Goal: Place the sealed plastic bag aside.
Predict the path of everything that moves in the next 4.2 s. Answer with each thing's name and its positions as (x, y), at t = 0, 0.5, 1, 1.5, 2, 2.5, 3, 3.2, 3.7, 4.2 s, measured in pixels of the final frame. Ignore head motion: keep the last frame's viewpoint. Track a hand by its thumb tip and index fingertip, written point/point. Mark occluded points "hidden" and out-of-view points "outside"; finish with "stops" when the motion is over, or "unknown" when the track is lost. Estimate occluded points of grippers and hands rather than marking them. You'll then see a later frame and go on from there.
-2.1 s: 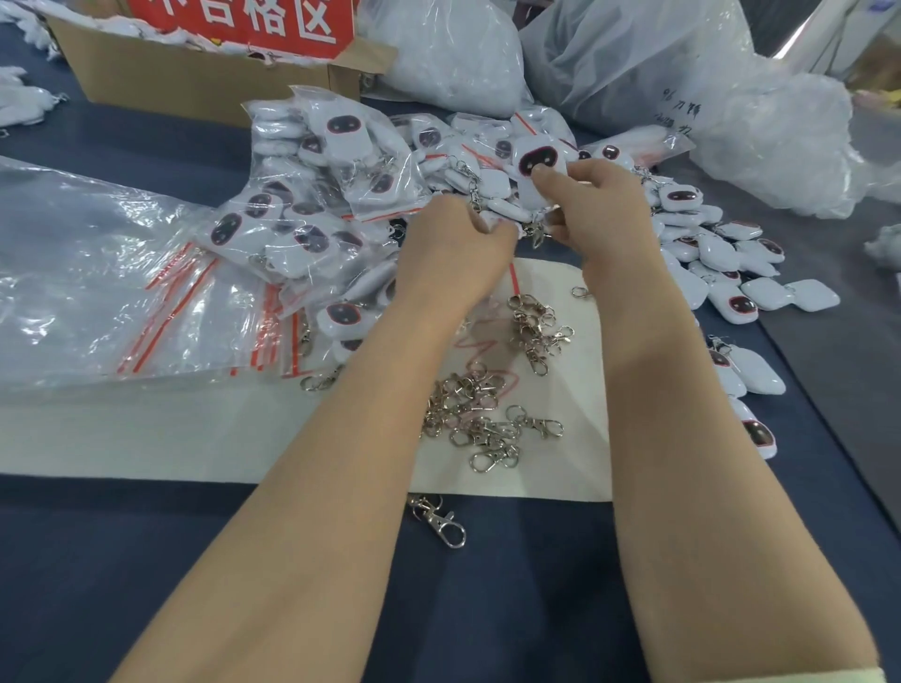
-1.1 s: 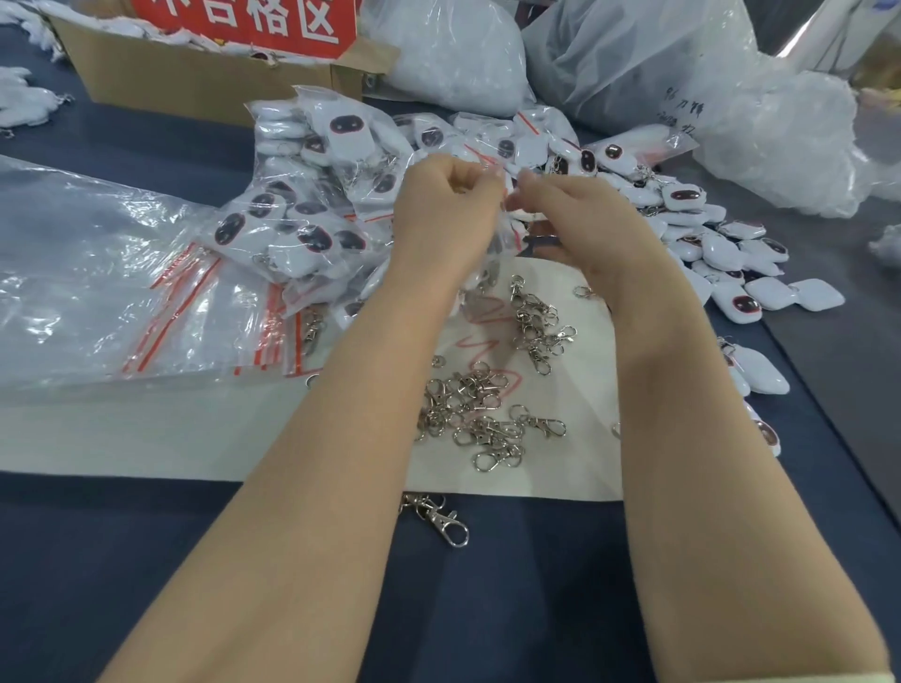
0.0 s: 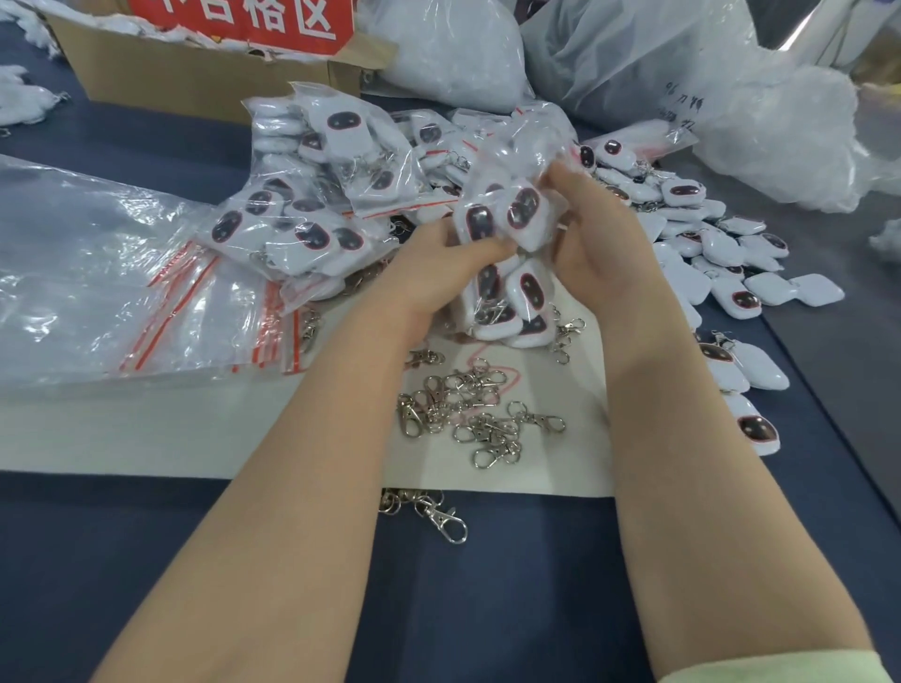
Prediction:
left hand: (515, 251)/(509, 244) (497, 251)/(494, 235) (494, 228)/(485, 212) (474, 249)/(479, 226) (501, 237)/(466, 219) (524, 258)/(484, 227) (472, 258)/(473, 245) (486, 260)/(487, 264) (500, 247)/(499, 244) (510, 261)/(507, 264)
right hand: (543, 174)/(521, 185) (529, 189)/(521, 189) (525, 207)/(526, 189) (529, 205)/(530, 181) (531, 206)/(531, 180) (516, 196)/(517, 173) (504, 222)/(509, 178) (524, 204)/(529, 162) (531, 207)/(530, 169) (535, 207)/(534, 166)

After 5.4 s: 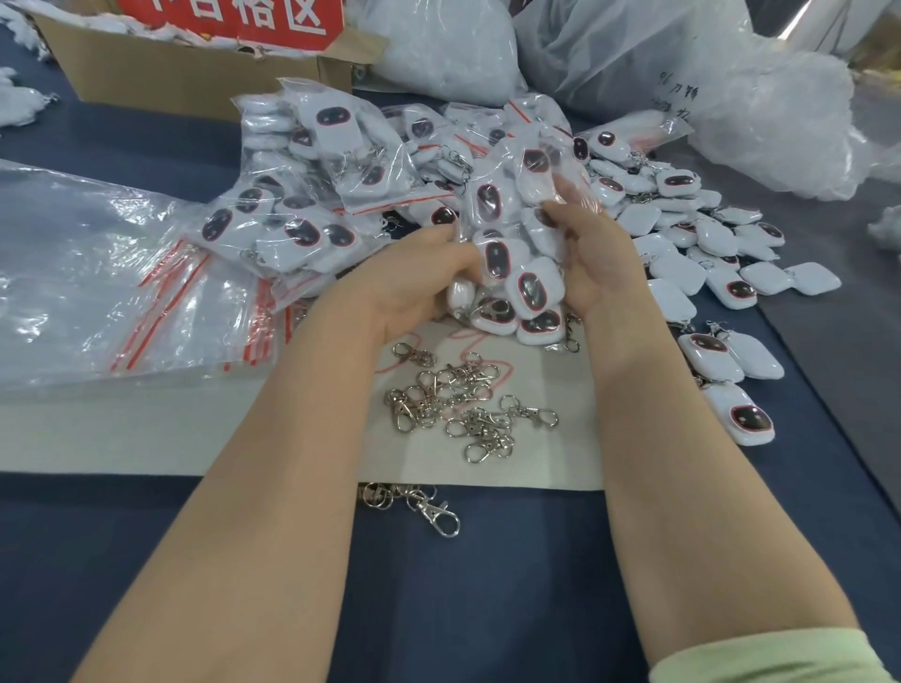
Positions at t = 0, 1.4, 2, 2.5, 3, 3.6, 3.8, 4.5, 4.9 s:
clear zip bag of white remotes: (514, 234) (512, 237) (510, 238) (513, 240) (479, 251) (467, 272) (454, 273) (448, 289) (439, 290)
white keychain remote: hidden hidden hidden hidden hidden hidden hidden (603, 223) (563, 178)
left hand: (480, 281)/(503, 260) (507, 286)/(492, 251) (533, 279)/(504, 248) (552, 294)/(457, 181) (430, 314)/(436, 232) (477, 219)/(465, 231) (495, 231)/(479, 237) (549, 239)/(518, 242) (535, 265)/(513, 233)
right hand: (535, 214)/(534, 184) (530, 216)/(531, 183) (524, 220)/(529, 185) (524, 220)/(529, 185) (506, 221)/(504, 218) (571, 206)/(550, 209) (600, 257)/(595, 249) (582, 236)/(599, 229) (534, 173)/(567, 198)

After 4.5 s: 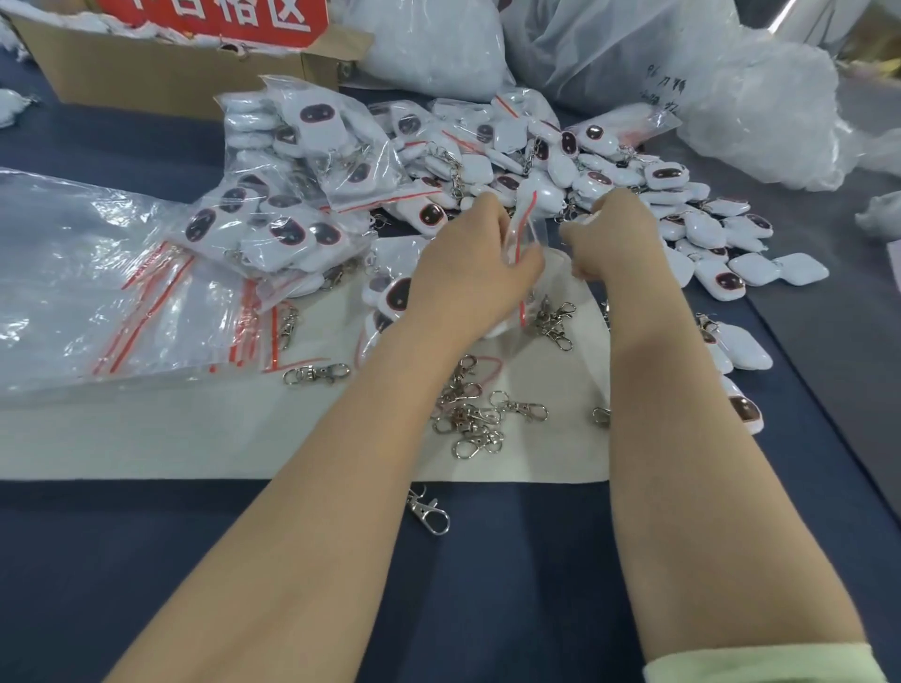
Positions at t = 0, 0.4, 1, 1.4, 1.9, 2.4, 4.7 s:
clear zip bag of white remotes: (436, 286) (428, 287) (423, 289) (424, 290) (423, 289) (422, 289) (388, 300)
white keychain remote: (591, 217) (550, 172) (547, 197) (529, 195) (550, 190) (528, 198) hidden
left hand: (536, 234)/(505, 237) (523, 260)/(500, 228) (506, 256)/(490, 237) (511, 255)/(494, 238) (509, 252)/(493, 244) (515, 252)/(492, 233) (457, 256)/(452, 229)
right hand: (571, 230)/(588, 223) (521, 167)/(554, 192) (554, 183)/(547, 197) (514, 190)/(516, 199) (535, 183)/(531, 186) (510, 193)/(505, 203) (474, 172)/(454, 160)

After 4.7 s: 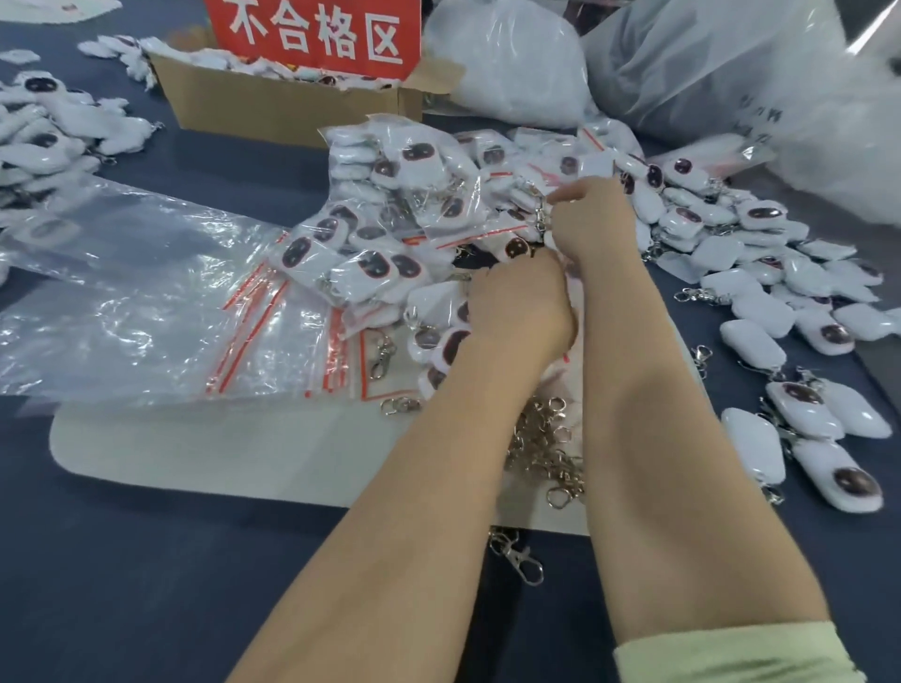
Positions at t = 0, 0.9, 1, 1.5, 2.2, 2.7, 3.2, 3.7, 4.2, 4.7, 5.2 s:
clear zip bag of white remotes: (472, 331) (481, 332) (481, 333) (479, 331) (481, 331) (480, 331) (480, 332) (484, 332) (510, 322) (537, 293) (546, 229)
white keychain remote: (558, 239) (619, 226) (622, 236) (611, 233) (597, 237) (595, 241) (593, 242) (637, 209) (545, 349) hidden hidden
left hand: (546, 293)/(540, 264) (577, 288)/(553, 284) (578, 290)/(554, 284) (580, 285)/(554, 280) (577, 286)/(556, 280) (577, 287)/(554, 278) (574, 287)/(556, 279) (573, 271)/(554, 266) (550, 227)/(543, 249) (543, 170)/(546, 195) (493, 89)/(493, 118)
right hand: (567, 209)/(545, 195) (633, 219)/(619, 230) (620, 229)/(619, 236) (594, 229)/(591, 225) (596, 234)/(580, 230) (579, 238)/(578, 237) (590, 246)/(576, 238) (617, 226)/(622, 213) (567, 271)/(574, 267) (583, 213)/(553, 230) (606, 151)/(616, 159)

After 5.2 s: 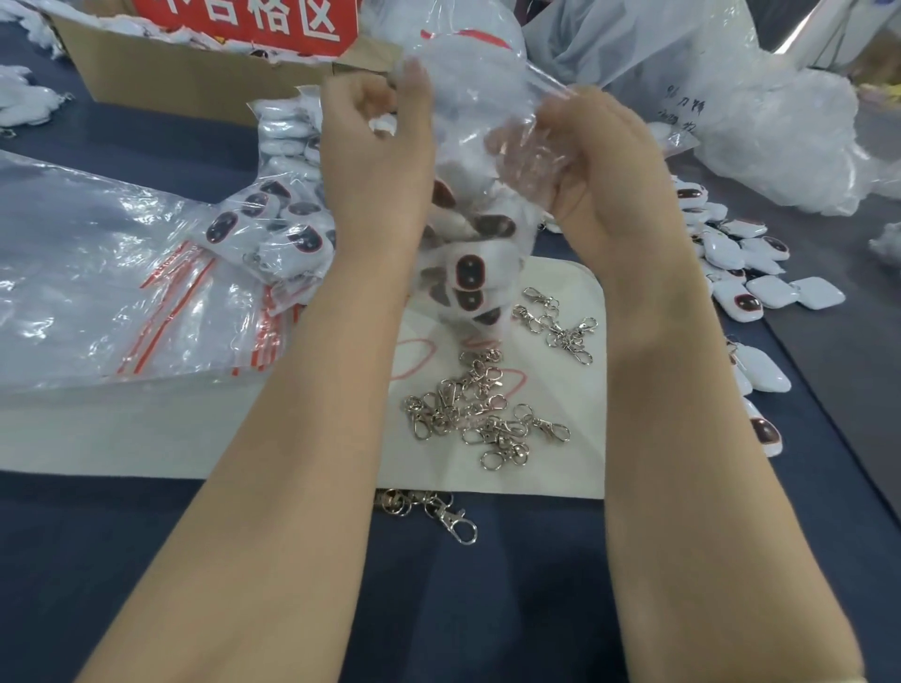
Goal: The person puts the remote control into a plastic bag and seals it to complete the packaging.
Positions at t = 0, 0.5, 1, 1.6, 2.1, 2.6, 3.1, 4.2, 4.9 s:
clear zip bag of white remotes: (472, 197) (486, 232) (486, 231) (484, 241) (483, 246) stops
left hand: (409, 51)/(413, 82) (459, 121)/(466, 141) (448, 120)/(465, 144) (417, 137)/(430, 141) (454, 152)/(468, 157) (435, 149)/(450, 161) (439, 152)/(449, 159) (471, 168)/(471, 166) (461, 165)/(464, 164)
right hand: (525, 120)/(532, 127) (523, 131)/(523, 138) (517, 137)/(520, 144) (512, 154)/(515, 160) (505, 162)/(509, 165) (508, 160)/(508, 166) (506, 160)/(506, 162) (503, 164)/(507, 167) (496, 171)/(498, 175)

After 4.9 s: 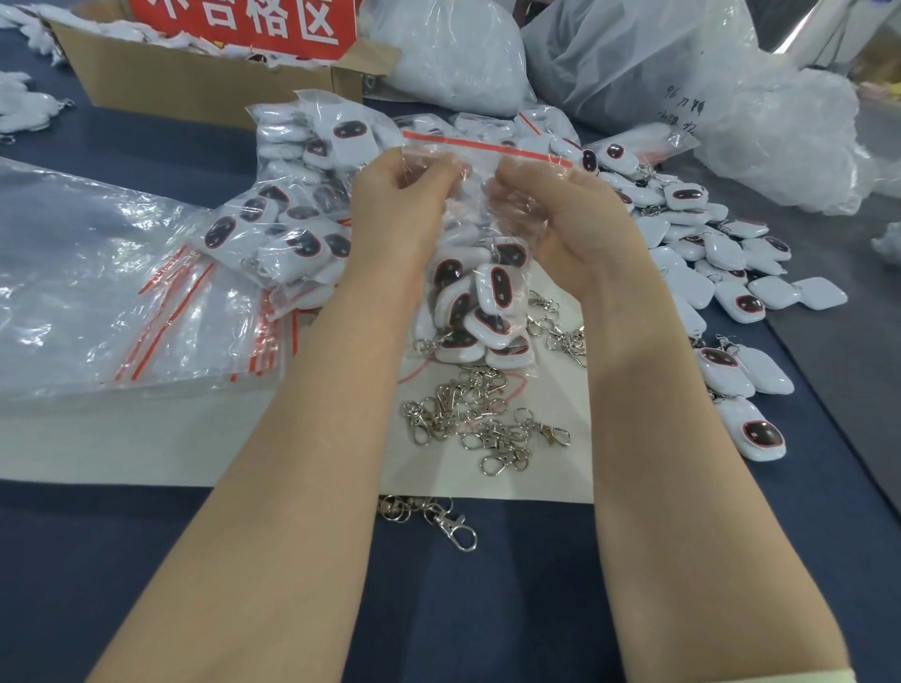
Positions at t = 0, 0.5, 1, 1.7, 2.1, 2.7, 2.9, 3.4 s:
left hand: (458, 169)/(462, 168) (472, 181)/(477, 187) (455, 168)/(469, 172) (457, 169)/(468, 182) (445, 169)/(461, 180) (472, 180)/(480, 188) (459, 176)/(464, 189) (419, 170)/(439, 178)
right hand: (494, 174)/(496, 179) (492, 183)/(492, 190) (506, 173)/(506, 176) (489, 176)/(488, 181) (478, 179)/(478, 183) (476, 183)/(486, 190) (514, 199)/(518, 202) (541, 202)/(534, 214)

